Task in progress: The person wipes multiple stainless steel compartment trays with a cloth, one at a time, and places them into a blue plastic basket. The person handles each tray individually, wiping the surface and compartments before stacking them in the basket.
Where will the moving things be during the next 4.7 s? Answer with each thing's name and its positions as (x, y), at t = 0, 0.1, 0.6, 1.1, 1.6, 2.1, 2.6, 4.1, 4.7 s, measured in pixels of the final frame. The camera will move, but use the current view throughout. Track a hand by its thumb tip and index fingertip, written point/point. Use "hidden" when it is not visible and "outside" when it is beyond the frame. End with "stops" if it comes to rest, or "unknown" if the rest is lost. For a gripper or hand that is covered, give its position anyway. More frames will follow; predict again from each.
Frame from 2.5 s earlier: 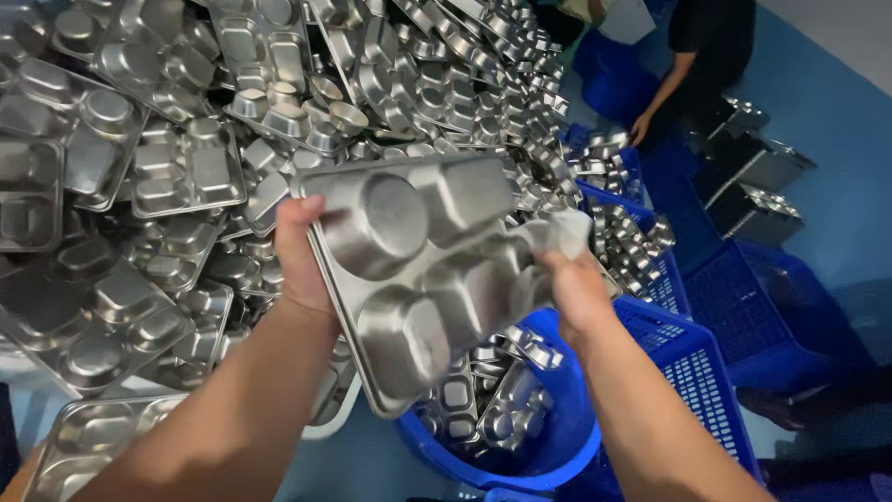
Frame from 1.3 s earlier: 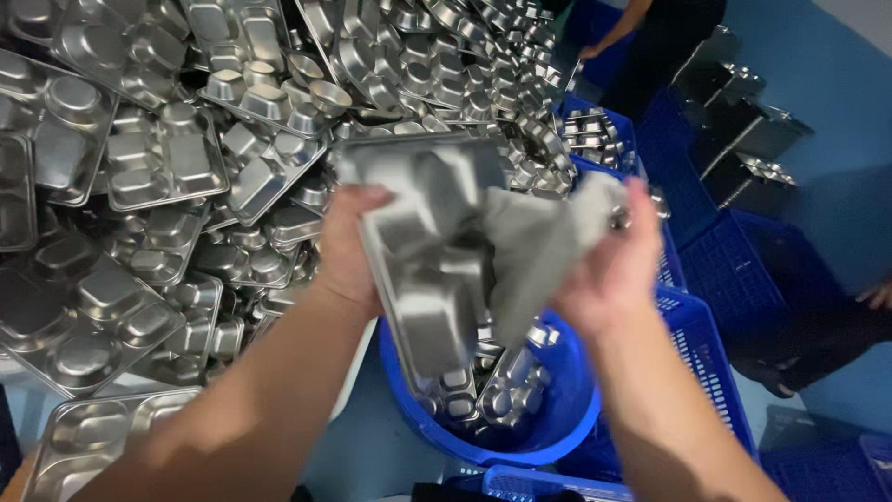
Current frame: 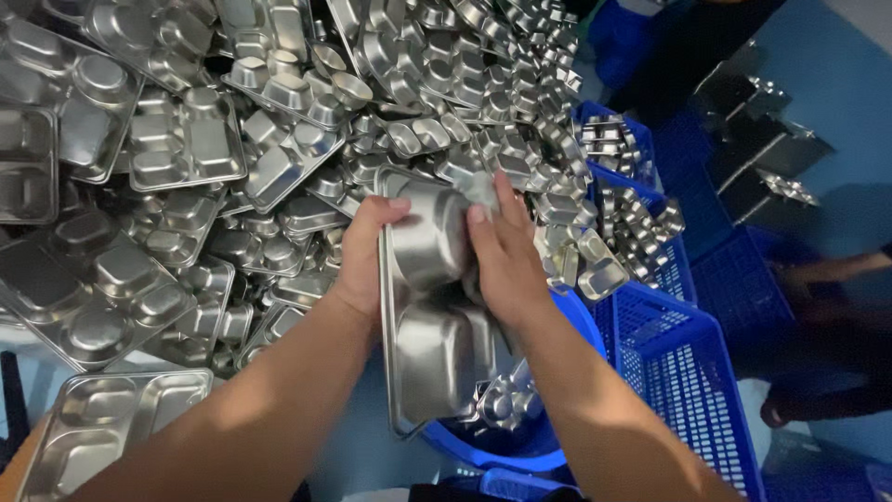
grey wiping cloth: (478, 202) (480, 222) (518, 210) (535, 194) (494, 194) (586, 233) (486, 297) (452, 240) (479, 321)
steel compartment tray: (432, 300) (434, 306) (420, 245) (463, 289) (444, 279) (461, 280) (428, 184) (422, 213) (408, 181)
left hand: (403, 206)/(454, 207) (391, 208)/(438, 207) (383, 141)/(440, 156) (486, 215)/(502, 198) (451, 229)/(481, 220) (406, 221)/(477, 200) (319, 128)/(380, 86) (404, 148)/(421, 156) (375, 125)/(418, 114)
right hand: (481, 220)/(470, 210) (477, 236)/(473, 226) (592, 202)/(515, 177) (543, 171)/(524, 178) (521, 213)/(473, 195) (575, 184)/(549, 191) (523, 227)/(478, 208) (436, 246)/(434, 220) (517, 282)/(520, 269)

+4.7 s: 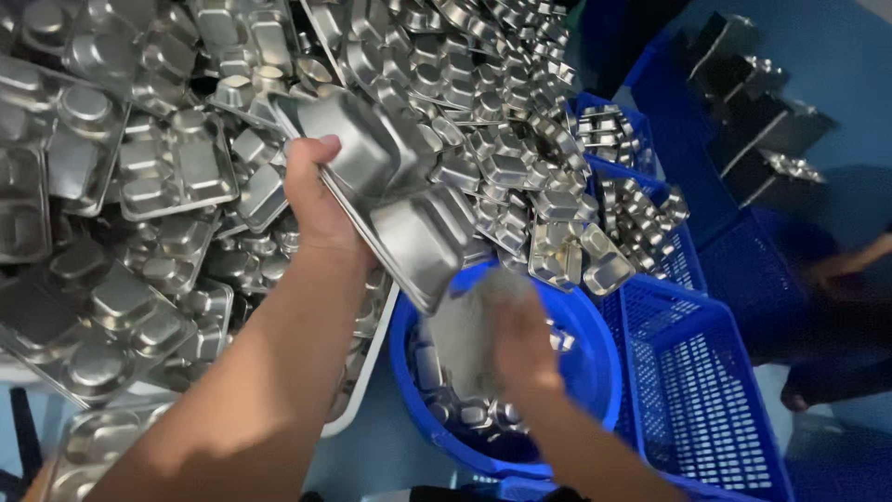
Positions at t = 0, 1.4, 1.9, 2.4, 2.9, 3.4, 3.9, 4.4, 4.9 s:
grey wiping cloth: (471, 332) (429, 296) (518, 158) (626, 146) (553, 176) (481, 203) (453, 265) (586, 290) (658, 436)
steel compartment tray: (383, 195) (470, 277) (503, 275) (485, 257) (449, 241) (426, 200) (475, 191) (530, 228) (545, 261)
left hand: (343, 142)/(389, 126) (449, 202)/(456, 207) (436, 185)/(478, 193) (430, 165)/(458, 175) (341, 157)/(388, 155) (287, 153)/(327, 142) (368, 166)/(378, 148) (424, 185)/(432, 172) (465, 227)/(487, 205)
right hand: (506, 289)/(511, 274) (411, 346)/(421, 267) (501, 211)/(552, 148) (612, 184)/(625, 145) (584, 163)/(563, 143) (440, 211)/(481, 201) (362, 385)/(380, 286) (598, 308)/(604, 264) (705, 380)/(666, 364)

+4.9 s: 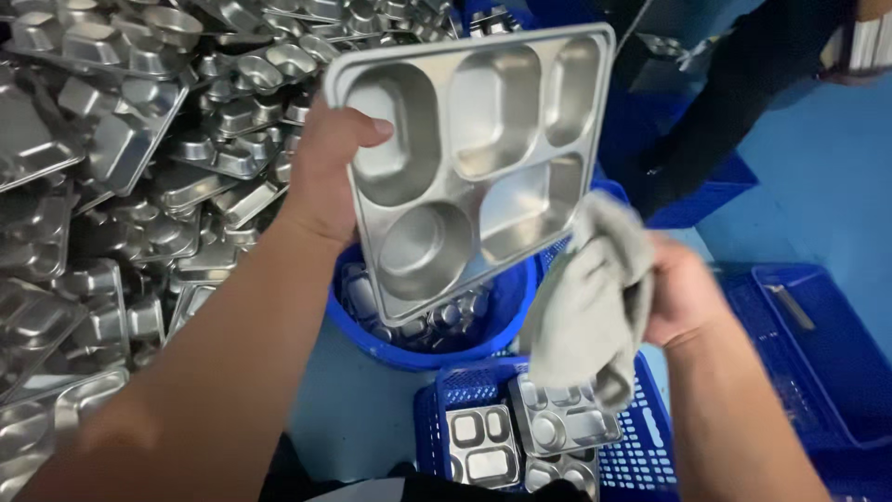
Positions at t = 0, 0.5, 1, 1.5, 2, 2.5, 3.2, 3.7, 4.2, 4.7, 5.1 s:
grey wiping cloth: (588, 300) (531, 251) (612, 196) (473, 238) (505, 274) outside outside (512, 275) (353, 218) (297, 266) (332, 352)
steel compartment tray: (467, 167) (449, 183) (487, 146) (476, 118) (539, 161) (493, 415) (566, 396) stops
left hand: (367, 127)/(388, 98) (383, 126)/(427, 98) (422, 114)/(449, 92) (455, 111)/(459, 51) (509, 149)/(520, 100) (510, 376)/(499, 377) (510, 408)/(477, 392) (483, 263)/(475, 234) (251, 169)/(249, 133) (220, 243)/(253, 242) (285, 375)/(272, 364)
right hand: (622, 241)/(589, 235) (512, 251)/(510, 244) (603, 226)/(618, 197) (511, 289)/(491, 251) (534, 283)/(524, 247) (559, 479)/(531, 482) (571, 487)/(558, 488) (553, 259)/(531, 257) (439, 186)/(435, 183) (365, 197)/(351, 199) (352, 303)/(351, 281)

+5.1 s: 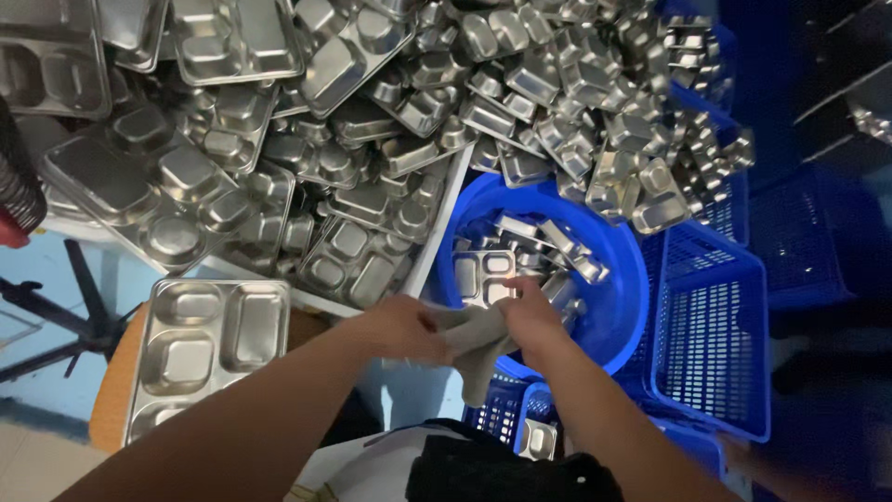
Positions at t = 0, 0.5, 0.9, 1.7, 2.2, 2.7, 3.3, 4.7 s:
grey wiping cloth: (471, 342) (485, 321) (521, 313) (546, 266) (537, 229) (535, 191) (637, 232) (537, 386)
steel compartment tray with yellowish stains: hidden hidden hidden hidden (407, 33) (464, 46) (553, 218) (553, 292)
left hand: (438, 348)/(420, 327) (476, 344)/(463, 341) (542, 375)/(543, 350) (466, 217)/(448, 219) outside (429, 9)/(455, 24) (499, 129)/(504, 140) (559, 270)/(552, 260)
right hand: (501, 306)/(504, 284) (500, 331)/(494, 344) (547, 323)/(521, 325) (577, 256)/(554, 259) (568, 222)/(548, 229) (570, 174)/(544, 180) (692, 196)/(646, 186) (585, 377)/(569, 368)

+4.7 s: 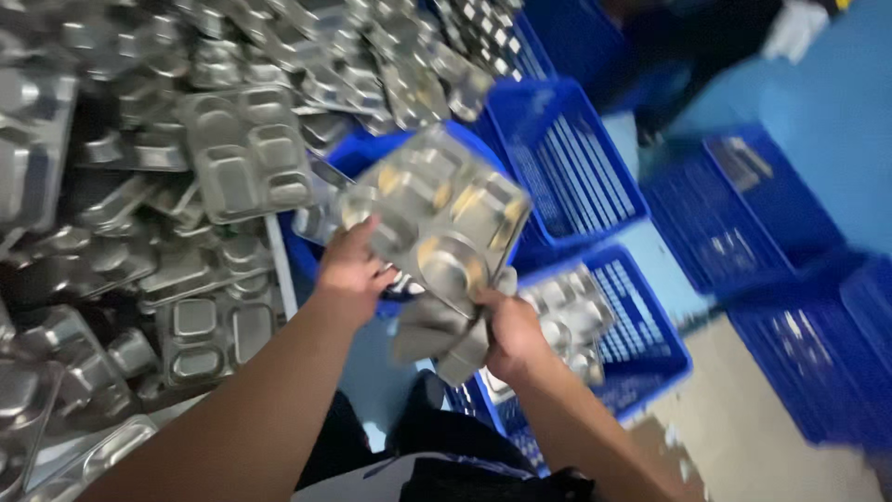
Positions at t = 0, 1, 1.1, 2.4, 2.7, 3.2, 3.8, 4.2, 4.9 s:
grey wiping cloth: (446, 335) (612, 418) (604, 407) (456, 301) (421, 279) (485, 186) (499, 123) (425, 178) (438, 186)
steel compartment tray with yellowish stains: (435, 216) (574, 299) stops
steel compartment tray: (247, 151) (247, 151) (247, 151) (287, 228) (295, 178) (346, 121) (400, 231) (388, 228) (379, 225)
left hand: (380, 226)/(375, 216) (529, 320)/(513, 315) (505, 322)/(489, 328) (288, 301)/(269, 300) (322, 254)/(314, 253) (170, 145)/(256, 119) (276, 186)/(318, 189) (255, 178)/(309, 179) (268, 179)/(289, 167)
right hand: (475, 295)/(462, 295) (637, 384)/(621, 393) (624, 372)/(610, 382) (458, 278)/(462, 294) (426, 233)/(423, 254) (458, 139)/(446, 146) (520, 56)/(510, 60) (415, 226)/(430, 133) (447, 211)/(442, 164)

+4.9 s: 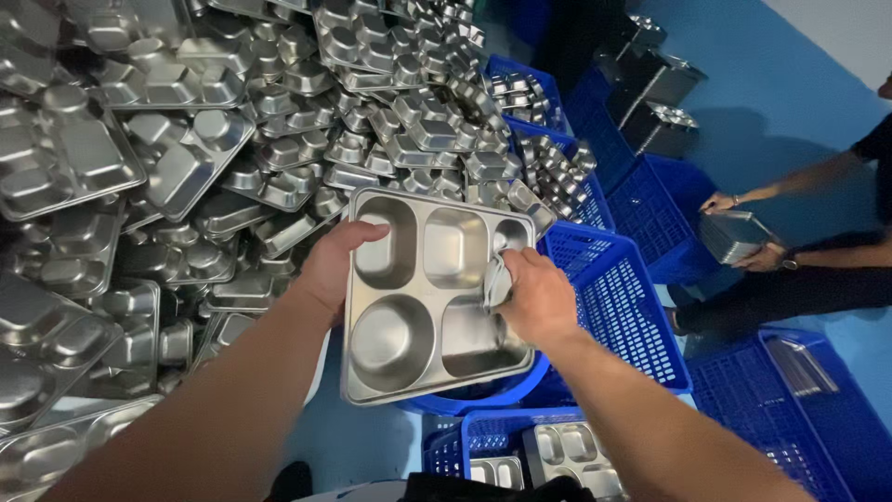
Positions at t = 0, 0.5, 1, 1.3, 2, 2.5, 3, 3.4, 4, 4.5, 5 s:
grey wiping cloth: (498, 282) (386, 251) (306, 276) (337, 320) (386, 118) (312, 139) (270, 162) (214, 304) (401, 284) outside outside
steel compartment tray: (438, 296) (319, 265) (181, 282) (215, 290) (193, 193) (213, 158) (194, 157) (236, 124) (349, 119) (469, 449) (611, 444)
left hand: (376, 226)/(392, 225) (219, 225)/(267, 212) (51, 278)/(57, 250) (78, 273)/(89, 241) (18, 236)/(67, 197) (41, 196)/(89, 141) outside/(55, 137) (65, 126)/(124, 104) (225, 151)/(262, 124) (456, 404)/(450, 415) (559, 432)/(545, 430)
right hand: (498, 305)/(507, 265) (350, 261)/(379, 260) (295, 274)/(310, 258) (317, 289)/(324, 276) (415, 78)/(381, 59) (271, 203)/(301, 129) (267, 199)/(240, 128) (214, 243)/(209, 230) (441, 186)/(398, 192) (501, 493)/(474, 482) outside

